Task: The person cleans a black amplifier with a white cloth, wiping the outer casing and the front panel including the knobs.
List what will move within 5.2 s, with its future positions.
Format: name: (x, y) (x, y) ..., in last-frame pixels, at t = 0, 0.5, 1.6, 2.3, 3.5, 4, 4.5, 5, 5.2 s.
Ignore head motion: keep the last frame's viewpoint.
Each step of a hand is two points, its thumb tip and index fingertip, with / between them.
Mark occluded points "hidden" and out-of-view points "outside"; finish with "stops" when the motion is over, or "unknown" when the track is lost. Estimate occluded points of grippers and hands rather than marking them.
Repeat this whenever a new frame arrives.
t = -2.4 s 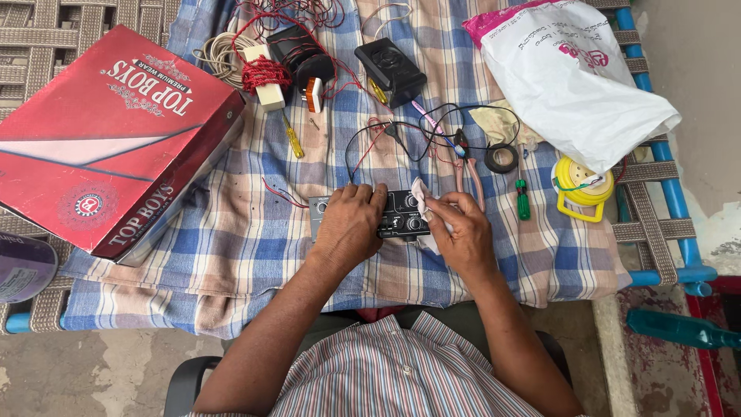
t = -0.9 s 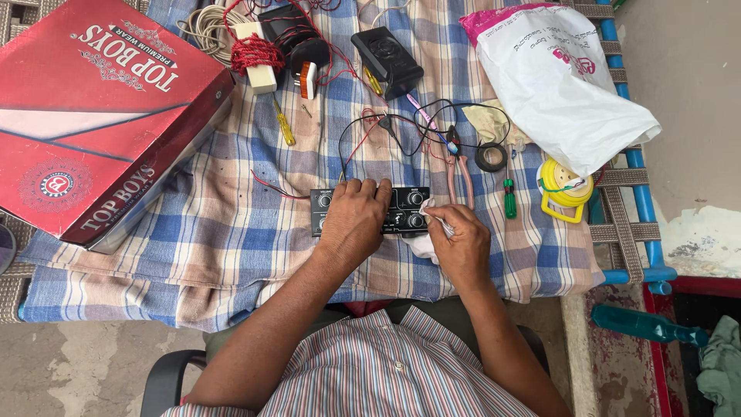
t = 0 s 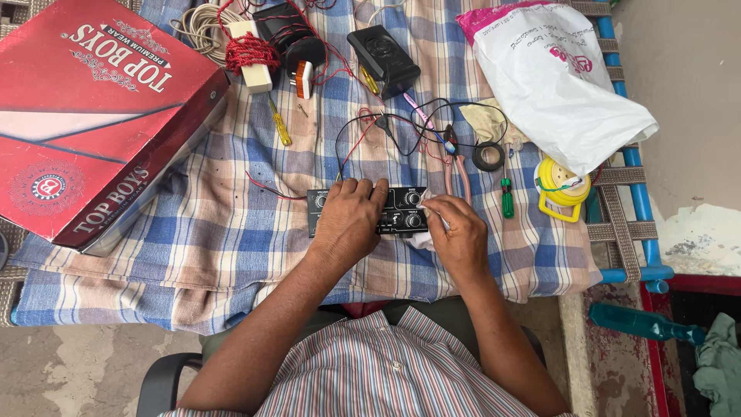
white cloth: (423, 232) (404, 173) (412, 197) (402, 203) (427, 240) (405, 214) (422, 250) (402, 214) (439, 222)
left hand: (371, 226)/(381, 180) (374, 234)/(385, 181) (378, 230)/(386, 184) (361, 228)/(364, 176) (363, 232)/(366, 181) stops
right hand: (429, 211)/(427, 202) (415, 196)/(404, 192) (425, 213)/(416, 205) (409, 220)/(398, 203) (444, 241)/(436, 223) (391, 242)/(405, 206) (439, 243)/(443, 230) (407, 222)/(404, 212) (380, 226)/(379, 218)

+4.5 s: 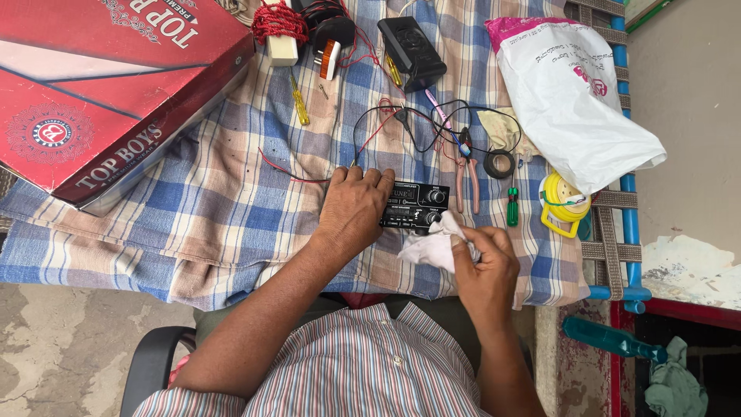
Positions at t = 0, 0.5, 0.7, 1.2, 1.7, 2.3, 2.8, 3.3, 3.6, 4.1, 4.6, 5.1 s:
white cloth: (434, 246) (416, 207) (454, 220) (415, 219) (399, 212) (393, 212) (381, 209) (385, 216) (404, 225) (406, 233) (398, 233) (385, 214)
left hand: (375, 213)/(387, 170) (374, 221)/(388, 171) (378, 219)/(390, 169) (362, 238)/(342, 166) (365, 243)/(347, 176) stops
right hand: (453, 241)/(458, 228) (421, 216)/(419, 205) (393, 216)/(393, 208) (420, 219)/(420, 207) (406, 218)/(402, 208) (400, 219)/(393, 209) (391, 215)/(388, 206) (393, 220)/(388, 210) (410, 219)/(405, 208) (415, 210)/(408, 198) (405, 213)/(404, 202) (393, 210)/(393, 197)

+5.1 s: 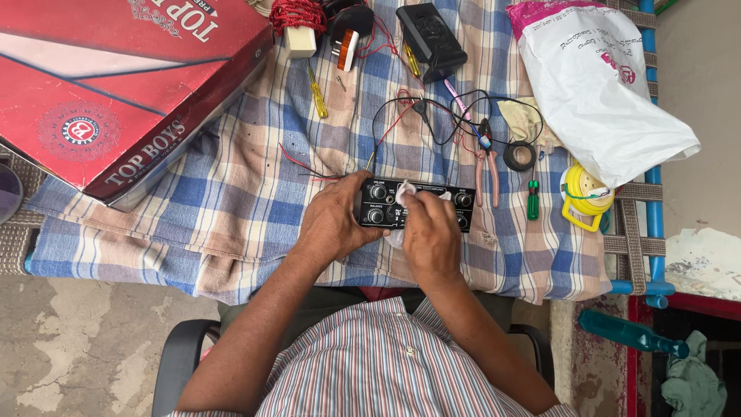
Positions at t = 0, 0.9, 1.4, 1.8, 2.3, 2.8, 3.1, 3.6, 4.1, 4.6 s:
white cloth: (402, 208) (393, 191) (393, 211) (460, 250) (444, 203) (438, 195) (437, 232) (430, 219) (419, 236) (398, 239)
right hand: (410, 205)/(411, 192) (398, 205)/(397, 188) (403, 216)/(400, 202) (513, 229)/(512, 217) (446, 211)/(447, 196) (443, 200)/(445, 188) (443, 221)/(447, 210) (436, 212)/(437, 201) (434, 211)/(434, 200) (391, 199)/(383, 188)

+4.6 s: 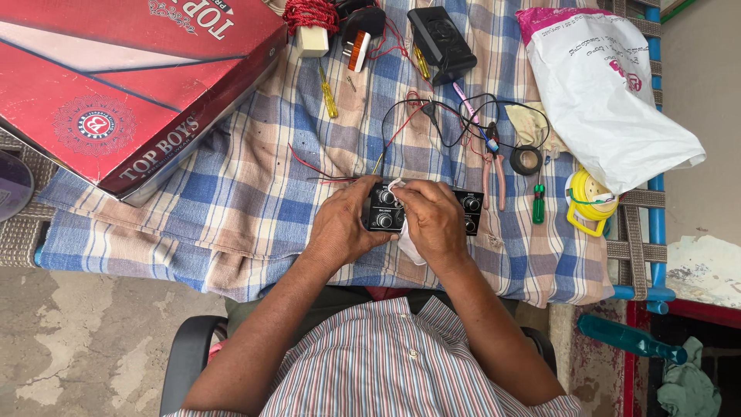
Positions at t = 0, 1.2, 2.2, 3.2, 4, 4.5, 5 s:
white cloth: (409, 241) (415, 251) (396, 235) (411, 254) (432, 256) (415, 240) (421, 250)
right hand: (403, 200)/(395, 189) (430, 235)/(427, 225) (396, 221)/(386, 204) (429, 254)/(426, 243) (454, 251)/(437, 229) (415, 234)/(416, 226) (437, 236)/(437, 222)

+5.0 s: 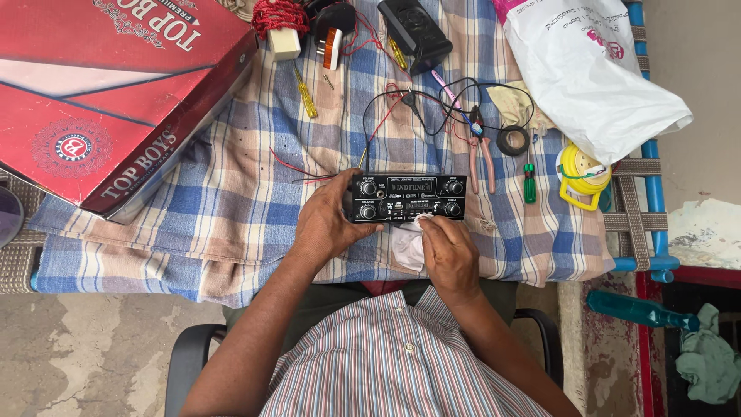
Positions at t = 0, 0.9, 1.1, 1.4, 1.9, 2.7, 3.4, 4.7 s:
white cloth: (409, 243) (400, 241) (416, 242) (417, 243) (431, 245) (413, 241) (402, 240) (397, 244)
right hand: (423, 228)/(421, 214) (416, 236)/(411, 219) (445, 232)/(442, 215) (446, 232)/(445, 218) (456, 222)/(461, 213) (438, 212)/(440, 204) (405, 211)/(415, 203) (399, 208)/(409, 209)

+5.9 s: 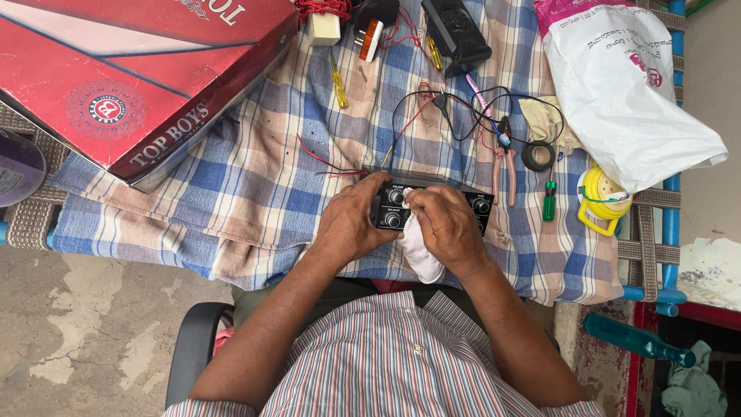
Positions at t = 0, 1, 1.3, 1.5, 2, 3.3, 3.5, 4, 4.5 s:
white cloth: (419, 247) (425, 245) (413, 246) (427, 233) (422, 237) (391, 237) (398, 239) (401, 232) (400, 230)
right hand: (415, 208)/(415, 200) (437, 209)/(439, 201) (411, 209)/(406, 198) (423, 194)/(419, 180) (421, 191)/(409, 185) (402, 223)/(391, 202) (416, 212)/(408, 196) (395, 205)/(383, 190) (394, 202)/(396, 188)

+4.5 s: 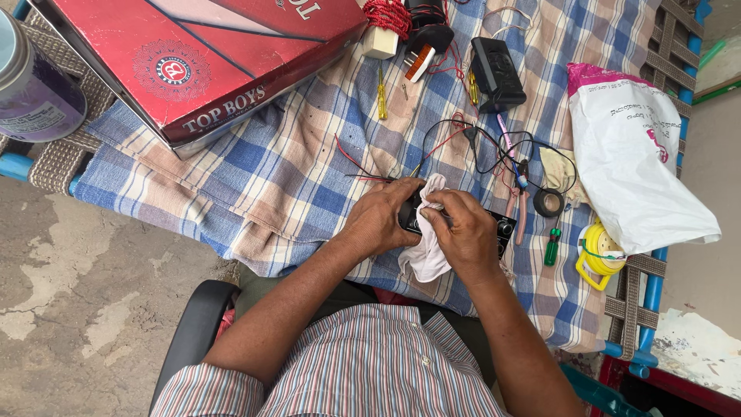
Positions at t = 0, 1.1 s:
right hand: (424, 211)/(431, 199) (441, 240)/(438, 217)

